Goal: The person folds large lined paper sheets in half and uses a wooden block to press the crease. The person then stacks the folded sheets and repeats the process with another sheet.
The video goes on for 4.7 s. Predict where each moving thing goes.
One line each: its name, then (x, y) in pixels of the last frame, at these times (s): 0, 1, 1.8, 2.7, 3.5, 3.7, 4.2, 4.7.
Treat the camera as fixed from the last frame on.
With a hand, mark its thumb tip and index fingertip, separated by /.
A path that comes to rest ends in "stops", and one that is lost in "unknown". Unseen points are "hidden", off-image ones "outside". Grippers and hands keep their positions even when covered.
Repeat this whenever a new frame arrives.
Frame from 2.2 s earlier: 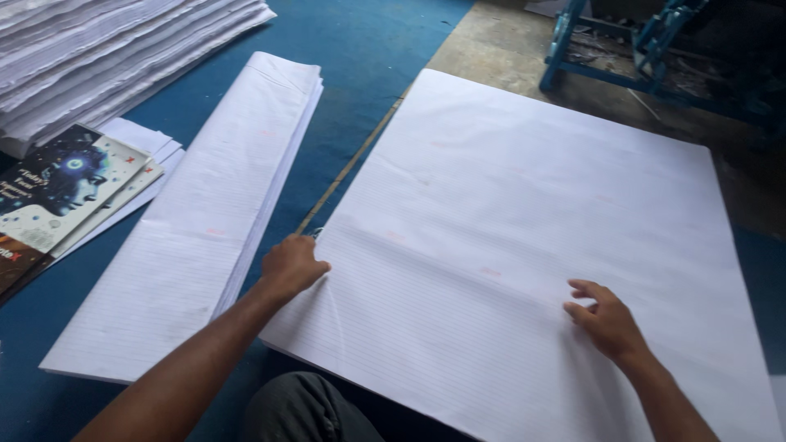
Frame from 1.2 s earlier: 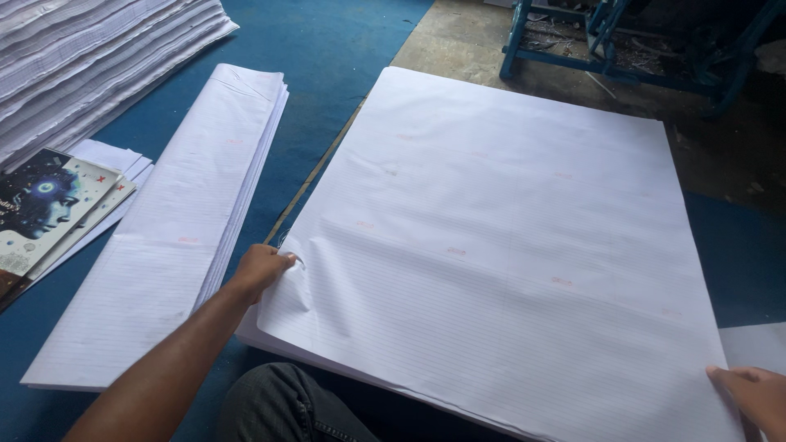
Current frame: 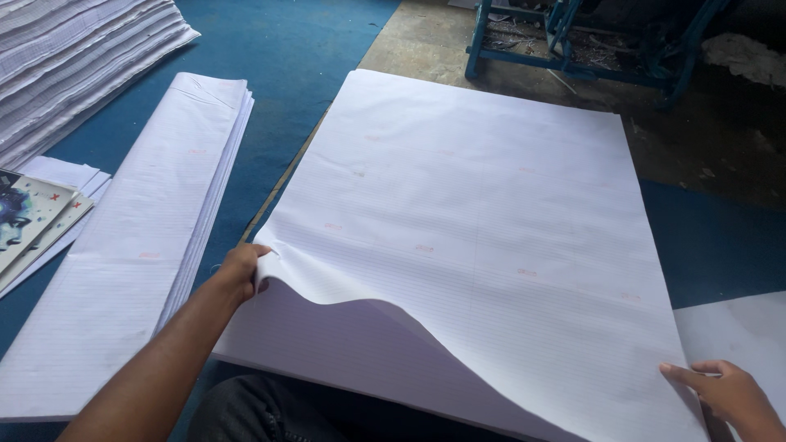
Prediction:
large lined paper sheets: (467, 239) (473, 238) (488, 247) (610, 273) (771, 148) outside outside outside
left hand: (264, 246)/(270, 257) (265, 246)/(283, 250) (293, 255)/(295, 244) (453, 154)/(450, 156) outside outside outside outside
right hand: (661, 364)/(707, 378) (685, 387)/(706, 416) (726, 384)/(729, 395) outside (732, 397)/(735, 409) (700, 370)/(701, 380) (678, 351)/(679, 360) (678, 348)/(681, 359)

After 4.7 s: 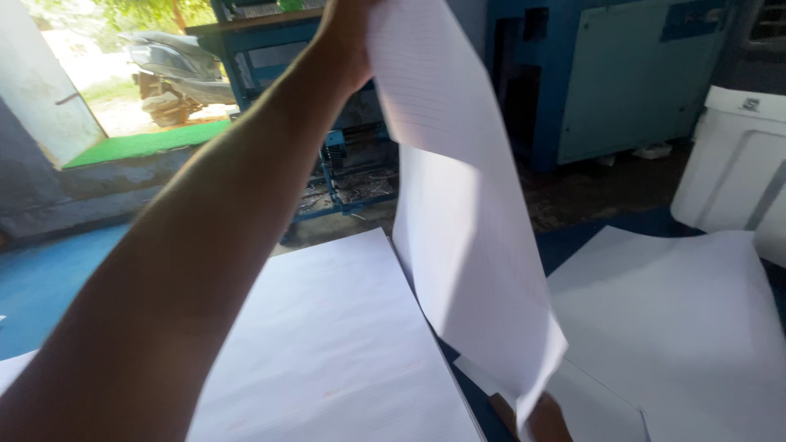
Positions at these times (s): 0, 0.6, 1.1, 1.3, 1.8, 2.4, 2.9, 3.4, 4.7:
large lined paper sheets: (464, 209) (322, 217) (307, 332) (294, 362) (299, 395) (292, 408) (295, 391) (293, 394) (284, 399)
left hand: outside (111, 153)/(131, 156) (67, 338)/(80, 339) (59, 405)/(62, 405) outside outside outside outside outside
right hand: (498, 392)/(509, 398) (512, 382)/(515, 385) (505, 389)/(510, 388) (506, 390)/(513, 388) (518, 412)/(525, 411) (505, 422)/(515, 415) (505, 421)/(514, 425) stops

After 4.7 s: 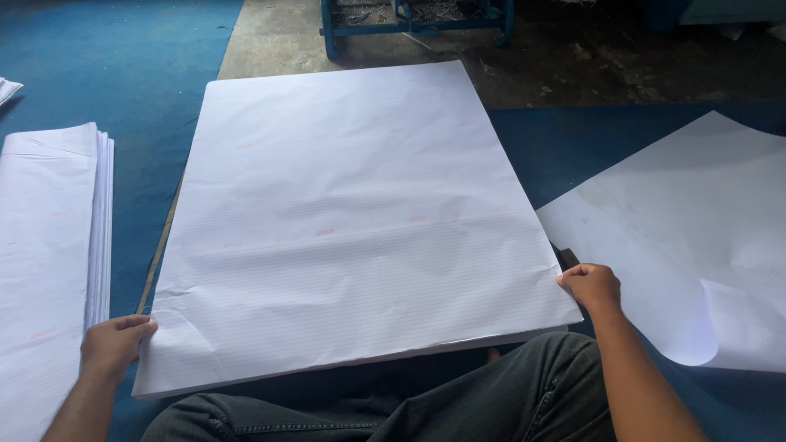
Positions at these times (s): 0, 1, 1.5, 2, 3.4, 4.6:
left hand: (153, 327)/(149, 326) (166, 299)/(140, 290) (463, 298)/(461, 286) (503, 346)/(510, 310) (516, 349)/(511, 306) (498, 336)/(502, 317)
right hand: (558, 281)/(563, 283) (555, 280)/(562, 281) (550, 278)/(558, 285) (554, 275)/(560, 293) (559, 286)/(557, 296) (557, 323)/(565, 344)

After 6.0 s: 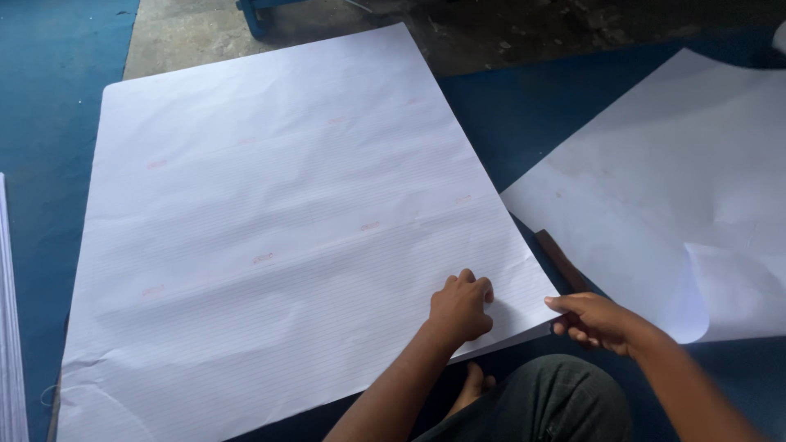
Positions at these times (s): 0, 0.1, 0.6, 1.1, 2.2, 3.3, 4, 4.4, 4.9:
large lined paper sheets: (285, 239) (284, 241) (276, 246) (296, 242) (299, 240) (302, 235) stops
left hand: (480, 322)/(486, 303) (479, 322)/(485, 304) (496, 303)/(480, 297) (432, 198)/(433, 203) (383, 181)/(407, 183) (459, 184)/(418, 173) (458, 185)/(421, 175) (452, 196)/(415, 159) (467, 187)/(445, 176)
right hand: (547, 298)/(557, 319) (548, 305)/(556, 324) (548, 312)/(554, 337) (522, 314)/(547, 340) (535, 357)/(544, 350) (526, 350)/(541, 346) stops

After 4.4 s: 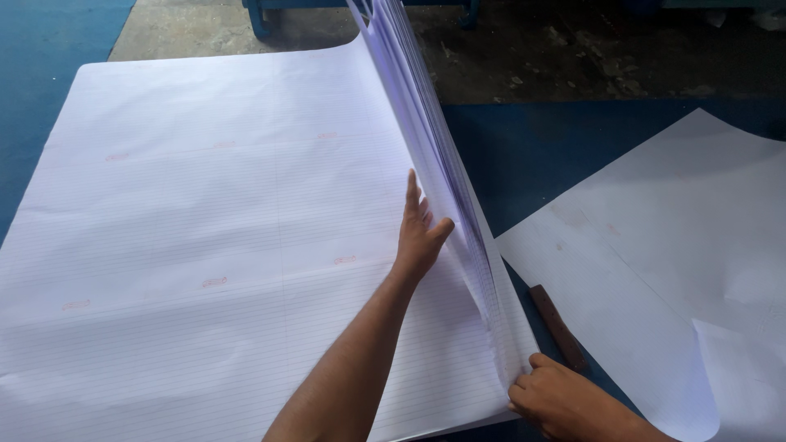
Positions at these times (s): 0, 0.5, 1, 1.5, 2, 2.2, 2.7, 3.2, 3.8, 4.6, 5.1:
left hand: (448, 222)/(413, 176) (466, 214)/(444, 198) (464, 215)/(444, 198) (448, 225)/(423, 180) (470, 216)/(449, 204) (470, 215)/(451, 203) (468, 216)/(451, 202) (466, 216)/(451, 204) (463, 217)/(452, 205) (471, 215)/(452, 203) (472, 219)/(452, 202)

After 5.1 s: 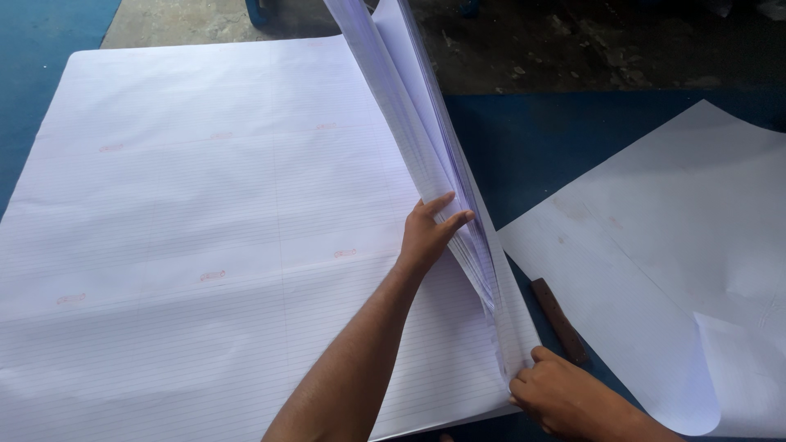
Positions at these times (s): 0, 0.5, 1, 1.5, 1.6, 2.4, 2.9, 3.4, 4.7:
left hand: (472, 214)/(452, 197) (469, 214)/(450, 197) (453, 211)/(453, 194) (475, 214)/(452, 196) (476, 215)/(453, 197) (471, 214)/(452, 196) (470, 215)/(451, 195) (467, 214)/(452, 196) (475, 214)/(456, 200)

